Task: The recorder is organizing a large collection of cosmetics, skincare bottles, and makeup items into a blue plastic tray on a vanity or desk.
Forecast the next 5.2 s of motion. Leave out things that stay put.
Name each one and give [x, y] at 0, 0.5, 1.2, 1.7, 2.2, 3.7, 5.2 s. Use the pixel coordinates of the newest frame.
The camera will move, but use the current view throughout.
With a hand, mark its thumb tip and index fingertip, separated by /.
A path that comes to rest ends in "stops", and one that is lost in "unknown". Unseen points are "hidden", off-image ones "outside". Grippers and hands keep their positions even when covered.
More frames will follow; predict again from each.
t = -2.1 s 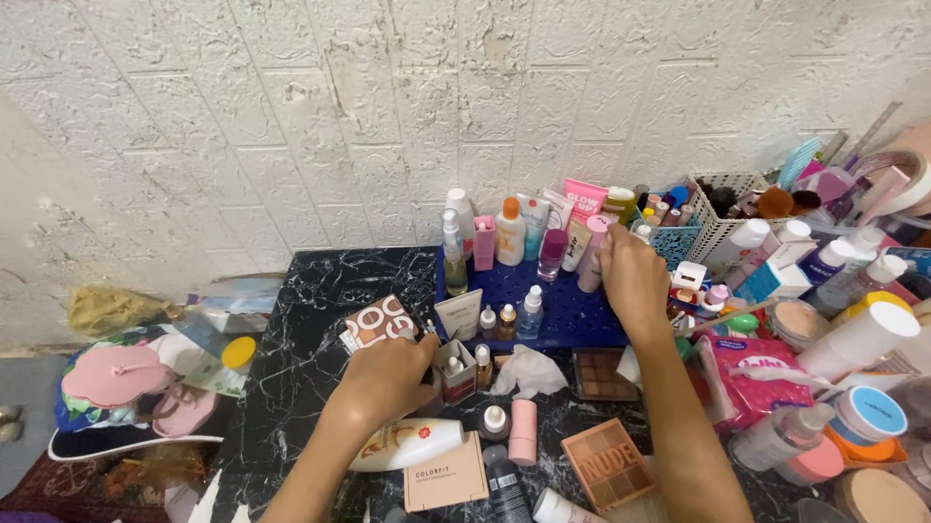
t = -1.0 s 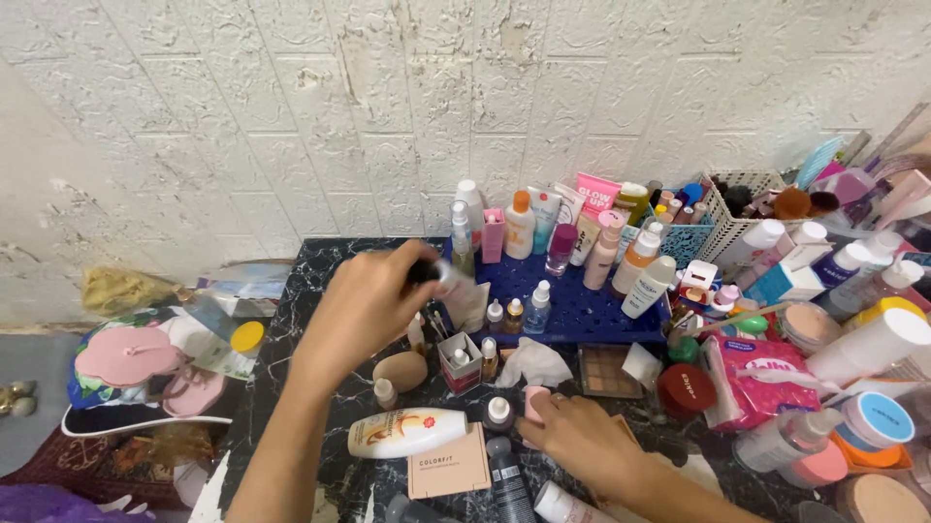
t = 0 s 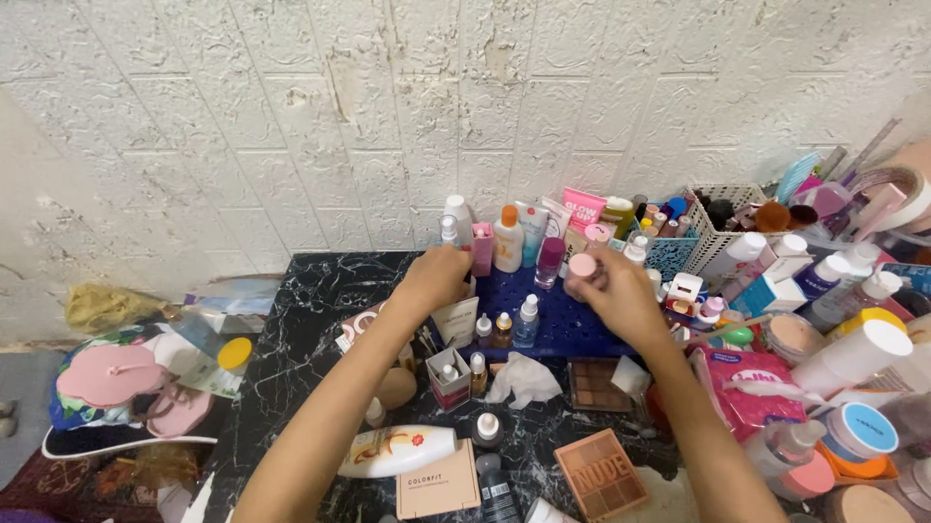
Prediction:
pink cylindrical stick: [580, 272] [567, 284] [556, 319] [553, 327] [553, 337] [612, 317] [632, 327]
crumpled white tissue: [524, 381] [524, 381] [524, 381] [524, 381] [528, 424] [537, 418] [537, 418]
frosted white bottle: [641, 295] [641, 295] [641, 295] [641, 295] [641, 295] [641, 295] [559, 324]
left hand: [459, 287]/[459, 272] [480, 279]/[485, 264] [520, 253]/[524, 246] [530, 267]/[535, 239] [494, 300]/[485, 293] [480, 362]/[482, 359] [483, 367]/[485, 358]
right hand: [572, 282]/[588, 255] [560, 298]/[576, 272] [556, 317]/[564, 296] [550, 332]/[559, 308] [539, 423]/[540, 425] [604, 323]/[611, 306] [585, 334]/[586, 315]

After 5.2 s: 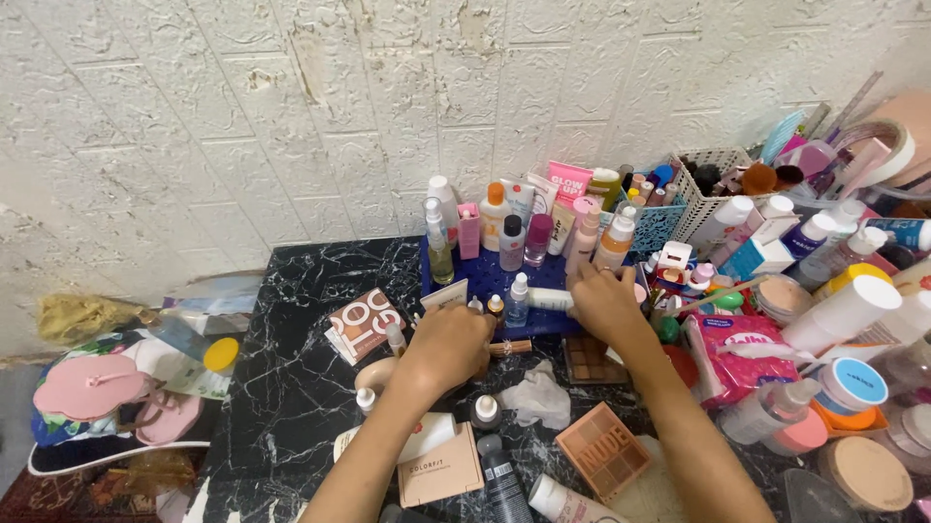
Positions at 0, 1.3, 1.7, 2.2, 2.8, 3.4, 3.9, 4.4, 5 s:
frosted white bottle: [551, 299] hidden [621, 263] stops
blue serum bottle: [516, 301] [516, 301] [519, 304] [585, 273] [585, 262] stops
amber dropper bottle: [495, 309] [495, 309] [495, 309] [495, 309] [498, 307] [529, 306] [516, 308] stops
amber dropper bottle: hidden hidden hidden hidden [484, 342] [501, 308] [494, 311] stops
left hand: [477, 347]/[479, 339] [472, 343]/[473, 338] [475, 343]/[474, 339] [475, 340]/[475, 337] [478, 336]/[474, 327] [493, 302]/[507, 273] [496, 293]/[496, 253] [455, 267]/[450, 237] [454, 269]/[450, 243]
right hand: [578, 308]/[578, 289] [608, 265]/[599, 227] [523, 293]/[518, 277] [594, 256]/[589, 244] [500, 319]/[488, 293] [531, 301]/[531, 289] [513, 307]/[522, 295] [512, 357]/[509, 349] [529, 358]/[526, 352]

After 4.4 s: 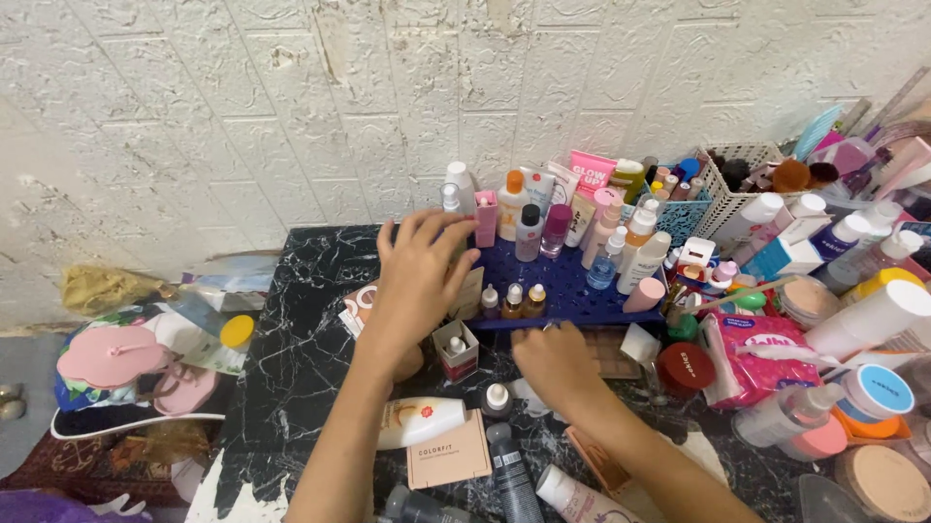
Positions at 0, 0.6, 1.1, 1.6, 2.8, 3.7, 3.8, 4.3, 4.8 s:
dark gray tube: [511, 475] [511, 475] [511, 475] [511, 475] [530, 475] [502, 224] [502, 228] [503, 214] hidden
dark gray tube: [422, 508] [422, 508] [422, 508] [422, 508] hidden [440, 218] [449, 214] [486, 238] [497, 234]
left hand: [476, 257]/[473, 227] [475, 259]/[472, 232] [474, 259]/[473, 233] [470, 259]/[469, 234] [473, 512]/[486, 496] [452, 240]/[431, 184] [463, 230]/[441, 167] [489, 245]/[488, 223] [498, 230]/[492, 207]
right hand: [528, 350]/[525, 342] [545, 351]/[542, 346] [621, 289]/[621, 272] [629, 292]/[620, 274] [546, 472]/[513, 451] [502, 221]/[513, 201] [504, 225]/[512, 207] [511, 209]/[514, 201] [513, 203]/[518, 195]

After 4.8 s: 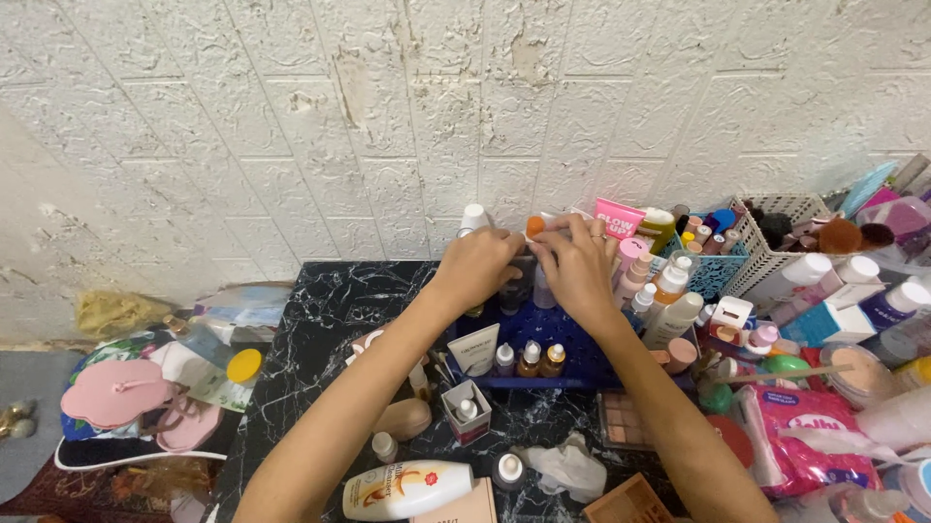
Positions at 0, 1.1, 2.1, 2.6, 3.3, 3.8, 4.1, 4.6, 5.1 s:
brown eyeshadow palette with clear lid: [621, 421] [621, 421] [611, 419] [611, 429] [592, 350] [564, 335] [566, 321] [574, 317] [582, 337]
brown palette with large white letters: [361, 393] [361, 393] [361, 393] [361, 393] [361, 393] [361, 393] [386, 367] [391, 356] [421, 321]
left hand: [516, 276]/[511, 252] [406, 375]/[415, 313] [497, 396]/[499, 361] [493, 396]/[491, 377] [461, 380]/[465, 357] [402, 329]/[399, 312] [399, 345]/[388, 318] [416, 389]/[411, 326] [450, 313]/[426, 254]
right hand: [533, 249]/[539, 240] [568, 312]/[572, 292] [609, 425]/[616, 411] [629, 458]/[601, 401] [624, 356]/[585, 318] [589, 351]/[589, 339] [573, 352]/[579, 325] [596, 336]/[590, 325] [599, 320]/[599, 294]

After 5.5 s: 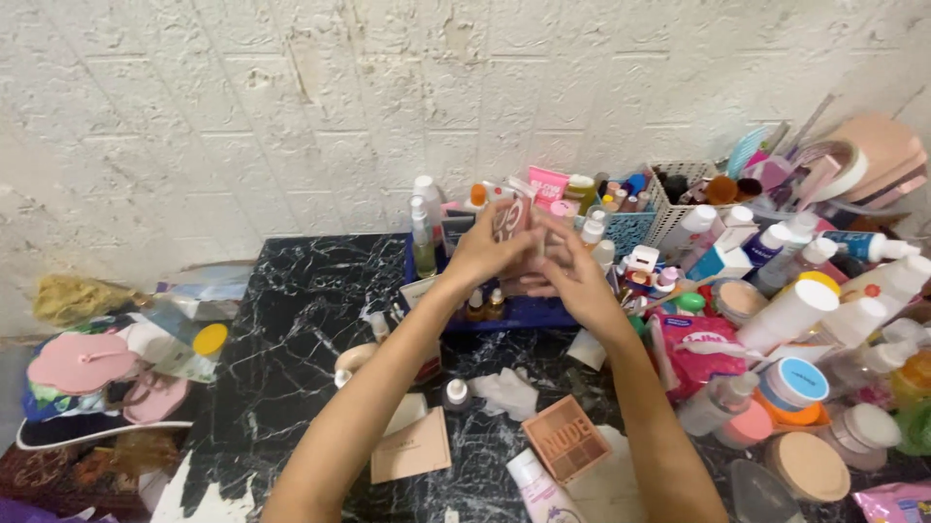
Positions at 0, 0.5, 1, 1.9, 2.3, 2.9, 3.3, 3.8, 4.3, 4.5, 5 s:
brown eyeshadow palette with clear lid: [527, 282] [527, 282] [527, 282] [527, 282] [527, 282] [527, 282] [521, 281] [515, 280] [564, 201] [575, 207] [528, 261]
brown palette with large white letters: [511, 222] [518, 217] [534, 235] [541, 266] [545, 271] [541, 248] [505, 247] [500, 246] [526, 259] [533, 267] hidden
left hand: [534, 235]/[514, 205] [539, 230]/[508, 202] [553, 259]/[516, 222] [536, 292]/[525, 266] [517, 302]/[529, 251] [511, 286]/[523, 216] [483, 289]/[491, 224] [483, 288]/[488, 223] [503, 293]/[509, 253] [507, 300]/[515, 260] [506, 272]/[512, 269]
right hand: [539, 260]/[543, 221] [528, 280]/[526, 268] [562, 251]/[558, 238] [555, 330]/[552, 305] [594, 453]/[567, 416] [551, 315]/[552, 313] [520, 288]/[516, 268] [517, 294]/[509, 272] [556, 242]/[565, 196] [563, 253]/[581, 210] [538, 295]/[533, 259]

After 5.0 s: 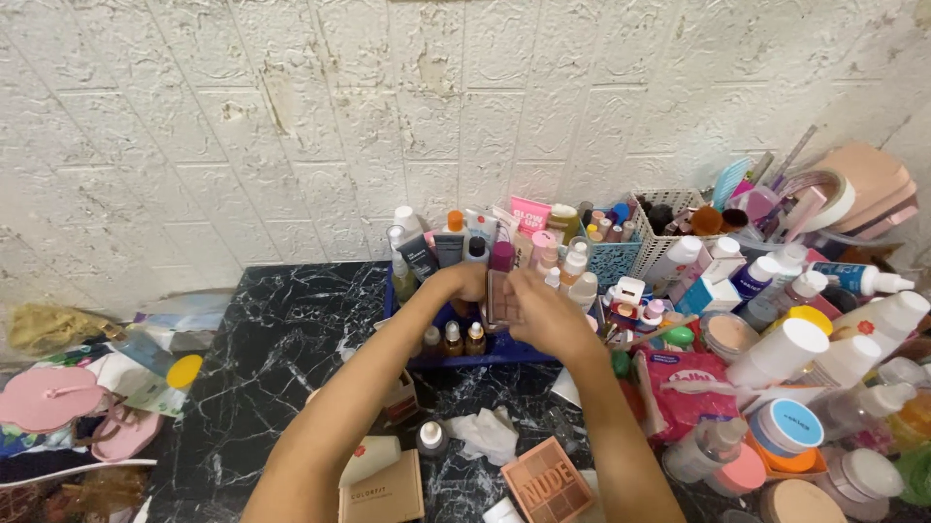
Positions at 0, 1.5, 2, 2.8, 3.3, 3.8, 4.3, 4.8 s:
brown eyeshadow palette with clear lid: [505, 298] [487, 317] hidden hidden hidden hidden hidden hidden
NUDE eyeshadow palette: [547, 482] [543, 397] [508, 321] [506, 298] [502, 295] [507, 306] stops
round beige compact: [332, 405] [332, 405] [332, 405] [332, 405] [332, 405] [335, 412] [340, 366] [512, 343]
left hand: [490, 302]/[496, 298] [363, 268]/[364, 257] [414, 260]/[410, 236] [420, 240]/[428, 235] [406, 243]/[408, 225] [339, 420]/[338, 394] [321, 363]/[328, 337] [506, 331]/[507, 320]
right hand: [518, 331]/[513, 293] [554, 452]/[493, 405] [514, 349]/[504, 299] [516, 313]/[511, 297] [501, 344]/[499, 307] [494, 320]/[493, 283] [560, 311]/[552, 274] [548, 310]/[547, 271]

